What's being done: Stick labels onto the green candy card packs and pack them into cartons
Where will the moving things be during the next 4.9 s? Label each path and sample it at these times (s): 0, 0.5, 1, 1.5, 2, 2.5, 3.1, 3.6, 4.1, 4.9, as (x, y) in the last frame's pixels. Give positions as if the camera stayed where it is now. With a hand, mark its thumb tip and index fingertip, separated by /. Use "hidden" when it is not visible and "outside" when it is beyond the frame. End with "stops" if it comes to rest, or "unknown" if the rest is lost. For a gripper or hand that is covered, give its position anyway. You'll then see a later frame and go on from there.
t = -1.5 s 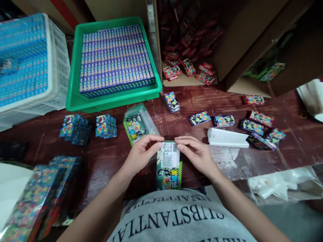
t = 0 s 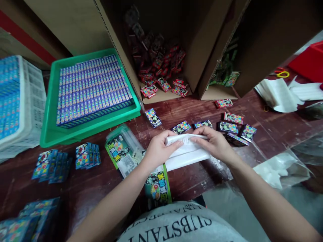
green candy card pack: (157, 182) (157, 182) (157, 182) (157, 182) (157, 182) (155, 187) (152, 192) (130, 189) (128, 204) outside
small clear sticker: hidden hidden (200, 134) (203, 129) (203, 132) (141, 166) hidden hidden hidden hidden
left hand: (183, 143)/(179, 140) (176, 142)/(174, 138) (173, 136)/(170, 140) (176, 137)/(174, 140) (154, 149)/(153, 143) (138, 169)/(143, 167) (138, 184)/(142, 167) (97, 220)/(101, 194) outside/(84, 233) unknown
right hand: (194, 139)/(193, 137) (192, 141)/(193, 141) (203, 133)/(202, 134) (201, 133)/(198, 126) (203, 133)/(207, 113) (145, 166)/(139, 139) (149, 170)/(139, 149) (164, 170)/(164, 153) (134, 181)/(139, 165) outside

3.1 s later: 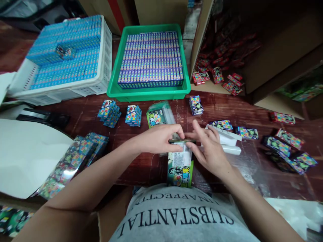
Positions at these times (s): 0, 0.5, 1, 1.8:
green candy card pack: (180, 163) (160, 153) (156, 163) (42, 180)
left hand: (180, 149)/(184, 138) (144, 160)/(147, 144) (130, 182)/(129, 165) (0, 215)/outside
right hand: (190, 144)/(197, 120) (210, 148)/(212, 135) (178, 146)/(182, 136) (46, 152)/(39, 149)

